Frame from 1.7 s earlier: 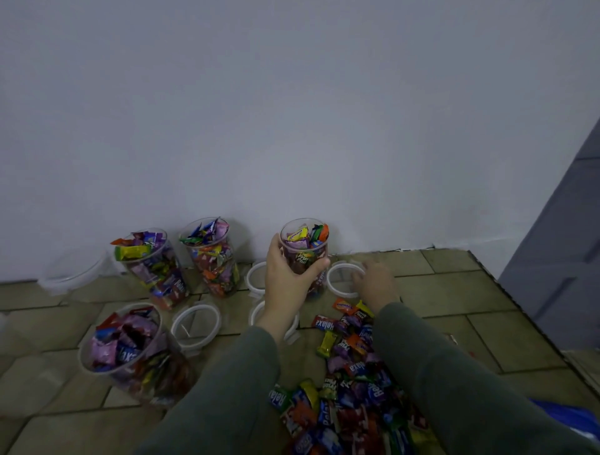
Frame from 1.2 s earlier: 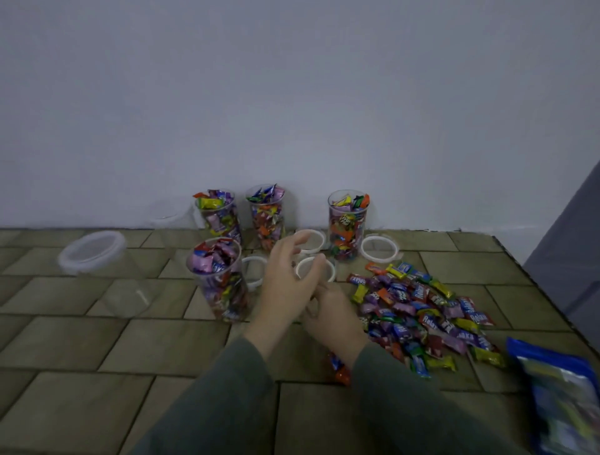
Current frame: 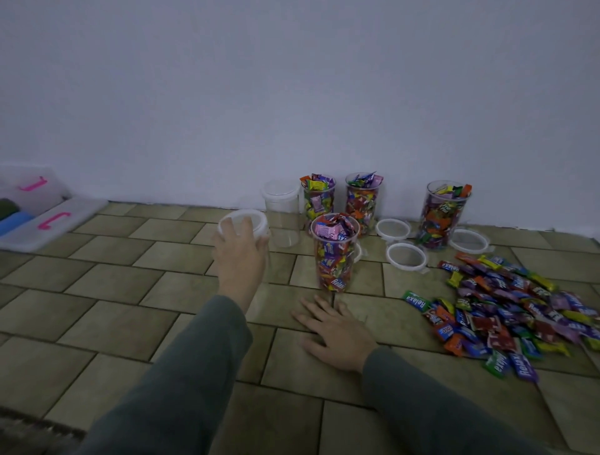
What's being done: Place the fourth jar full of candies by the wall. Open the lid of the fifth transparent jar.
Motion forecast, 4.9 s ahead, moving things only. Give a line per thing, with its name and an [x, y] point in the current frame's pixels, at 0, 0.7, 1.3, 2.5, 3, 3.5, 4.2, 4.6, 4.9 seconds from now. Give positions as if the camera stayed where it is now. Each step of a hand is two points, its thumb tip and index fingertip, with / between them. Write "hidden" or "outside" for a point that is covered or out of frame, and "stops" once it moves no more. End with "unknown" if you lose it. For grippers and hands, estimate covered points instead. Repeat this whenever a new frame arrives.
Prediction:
transparent plastic jar: [246, 246] [347, 306] [384, 291] [381, 274] [380, 278] [379, 282] [379, 285] [383, 283] [385, 285]
round white-rimmed jar lid: [243, 223] [357, 281] [394, 263] [391, 249] hidden hidden [384, 257] [389, 256] [424, 228]
left hand: [262, 237]/[245, 223] [374, 289]/[348, 267] [417, 297]/[364, 244] [417, 289]/[374, 244] unknown
right hand: [299, 337]/[292, 307] [377, 338]/[383, 304] [414, 254]/[399, 261] [389, 238]/[411, 254] unknown

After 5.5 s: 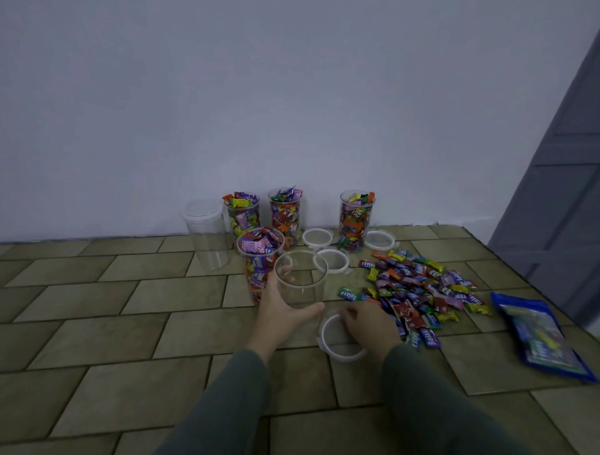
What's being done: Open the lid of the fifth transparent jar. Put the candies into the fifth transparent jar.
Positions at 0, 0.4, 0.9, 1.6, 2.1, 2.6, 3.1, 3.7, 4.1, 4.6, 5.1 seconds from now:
handful of wrapped candies: hidden hidden hidden [391, 274] [394, 274] [382, 274] [380, 270] [378, 256] [377, 252] [385, 230] [310, 223]
handful of wrapped candies: hidden hidden hidden [435, 271] [436, 270] [416, 264] [417, 259] [415, 246] [416, 252] [411, 233] [349, 221]
left hand: [325, 307]/[295, 269] [324, 307]/[290, 270] [311, 264]/[275, 234] [411, 270]/[385, 255] [413, 259]/[389, 247] [394, 262]/[383, 256] [389, 260]/[380, 258] [383, 244]/[380, 248] [383, 246]/[383, 252] [388, 221]/[386, 227] [315, 216]/[313, 218]
right hand: [341, 306]/[342, 310] [334, 306]/[341, 310] [335, 277]/[338, 274] [428, 277]/[427, 275] [426, 262]/[431, 251] [401, 261]/[395, 248] [404, 255]/[404, 265] [407, 226]/[399, 241] [421, 222]/[412, 231] [419, 203]/[405, 217] [356, 191]/[347, 203]

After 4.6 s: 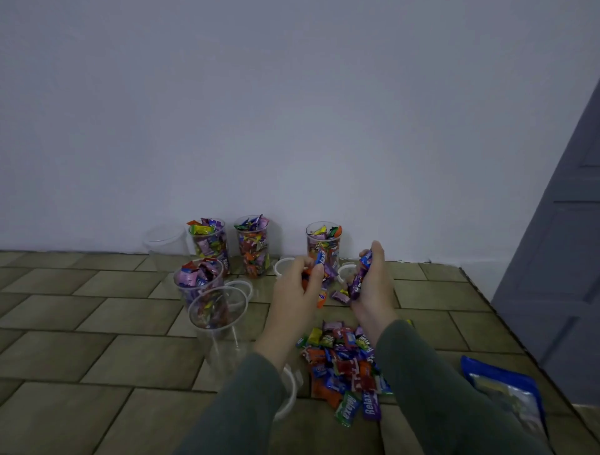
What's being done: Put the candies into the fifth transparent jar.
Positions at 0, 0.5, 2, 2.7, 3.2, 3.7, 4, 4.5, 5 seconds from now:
handful of wrapped candies: [314, 273] [218, 262] [203, 288] [198, 363] [198, 363] hidden hidden hidden hidden
handful of wrapped candies: [359, 276] [281, 260] [264, 274] [270, 271] [248, 273] [233, 273] [240, 257] [234, 354] [234, 354]
left hand: [319, 264]/[321, 269] [226, 255]/[229, 255] [216, 292]/[220, 284] [184, 285]/[201, 278] [200, 317]/[222, 303] [197, 310]/[228, 299] [195, 308]/[230, 300] [205, 309]/[229, 303] [205, 312]/[227, 301]
right hand: [371, 243]/[356, 257] [290, 228]/[278, 240] [278, 244]/[260, 250] [279, 244]/[264, 250] [233, 233]/[227, 247] [211, 251]/[208, 265] [209, 253]/[208, 273] [209, 288]/[208, 290] [212, 300]/[214, 291]

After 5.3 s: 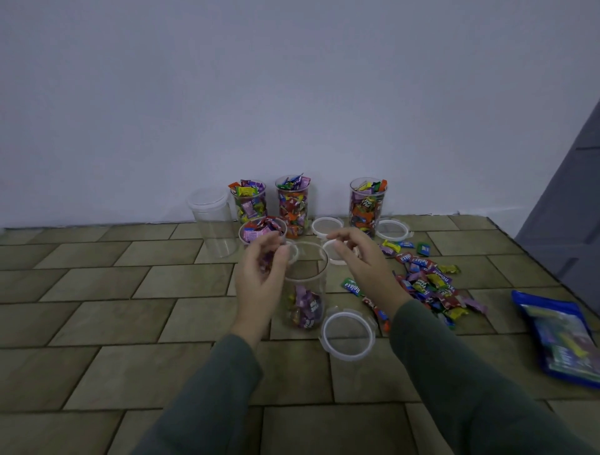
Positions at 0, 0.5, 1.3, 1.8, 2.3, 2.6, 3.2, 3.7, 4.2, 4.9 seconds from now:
handful of wrapped candies: hidden hidden [385, 262] [384, 269] [387, 269] [384, 264] [380, 223] [311, 206] [290, 221] [301, 298]
handful of wrapped candies: hidden hidden [420, 266] [415, 270] [410, 271] [423, 257] [414, 239] [355, 227] [334, 232] [331, 233]
left hand: [285, 248]/[283, 234] [409, 265]/[397, 249] [412, 256]/[394, 241] [410, 261]/[397, 249] [402, 256]/[389, 255] [398, 259]/[392, 260] [392, 215]/[386, 231] [316, 201]/[313, 221] [296, 218]/[293, 238] [278, 247]/[285, 237]
right hand: [337, 242]/[327, 240] [398, 262]/[394, 257] [418, 252]/[409, 243] [410, 255]/[403, 256] [407, 251]/[412, 261] [419, 241]/[429, 257] [427, 206]/[423, 220] [365, 189]/[365, 207] [346, 202]/[335, 216] [344, 199]/[330, 216]

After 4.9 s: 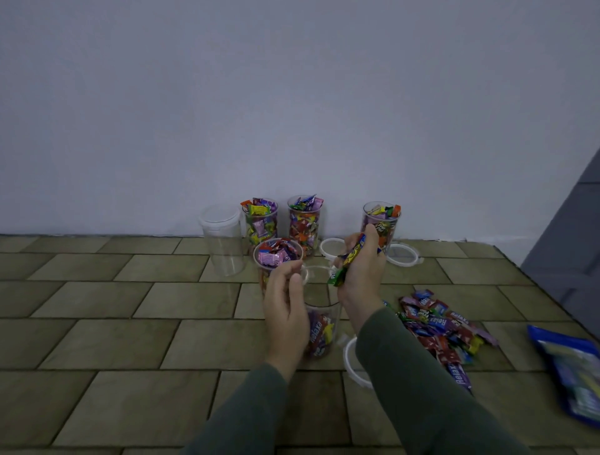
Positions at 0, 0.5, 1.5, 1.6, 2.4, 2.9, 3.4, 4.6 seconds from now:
handful of wrapped candies: [348, 259] [342, 259] [317, 319] [317, 319] [317, 319] [317, 319] [317, 319] hidden
handful of wrapped candies: hidden hidden hidden hidden [393, 333] [401, 327] [401, 314] [394, 252]
handful of wrapped candies: hidden hidden hidden hidden [442, 338] [450, 328] [444, 326] [437, 266]
left hand: [299, 275]/[305, 263] [341, 319]/[316, 281] [334, 320]/[304, 275] [327, 312]/[293, 268] [424, 354]/[407, 303] [422, 332]/[418, 307] [406, 316]/[407, 311] [402, 245]/[395, 249]
right hand: [366, 226]/[350, 243] [342, 220]/[333, 243] [321, 240]/[322, 252] [338, 249]/[338, 259] [421, 334]/[433, 319] [426, 327]/[432, 315] [426, 322]/[427, 312] [422, 249]/[414, 252]

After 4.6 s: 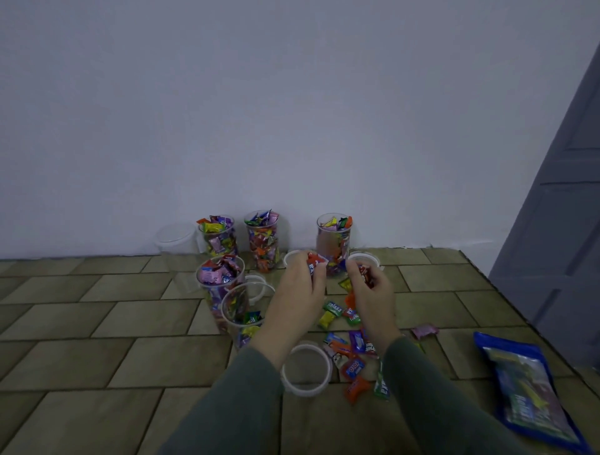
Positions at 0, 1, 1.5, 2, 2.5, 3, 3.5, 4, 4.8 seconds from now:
transparent plastic jar: [248, 319] [248, 319] [248, 319] [247, 326] [258, 324] [255, 327] [252, 329] [252, 328] [237, 326]
handful of wrapped candies: [313, 265] [220, 275] [235, 334] [235, 334] hidden hidden hidden hidden hidden
handful of wrapped candies: [362, 277] [270, 253] [266, 255] [264, 257] [261, 263] [253, 273] [247, 278] [237, 315] [237, 315]
left hand: [323, 258]/[321, 262] [236, 268]/[243, 262] [253, 286]/[248, 267] [264, 331]/[231, 285] [274, 336]/[260, 293] [269, 341]/[258, 299] [270, 340]/[256, 297] [270, 342]/[256, 293] [311, 309]/[311, 284]
right hand: [350, 261]/[345, 264] [277, 232]/[271, 235] [277, 233]/[270, 239] [274, 234]/[270, 239] [270, 237]/[264, 243] [256, 247]/[253, 252] [249, 267]/[244, 270] [245, 284]/[245, 284] [320, 305]/[317, 301]

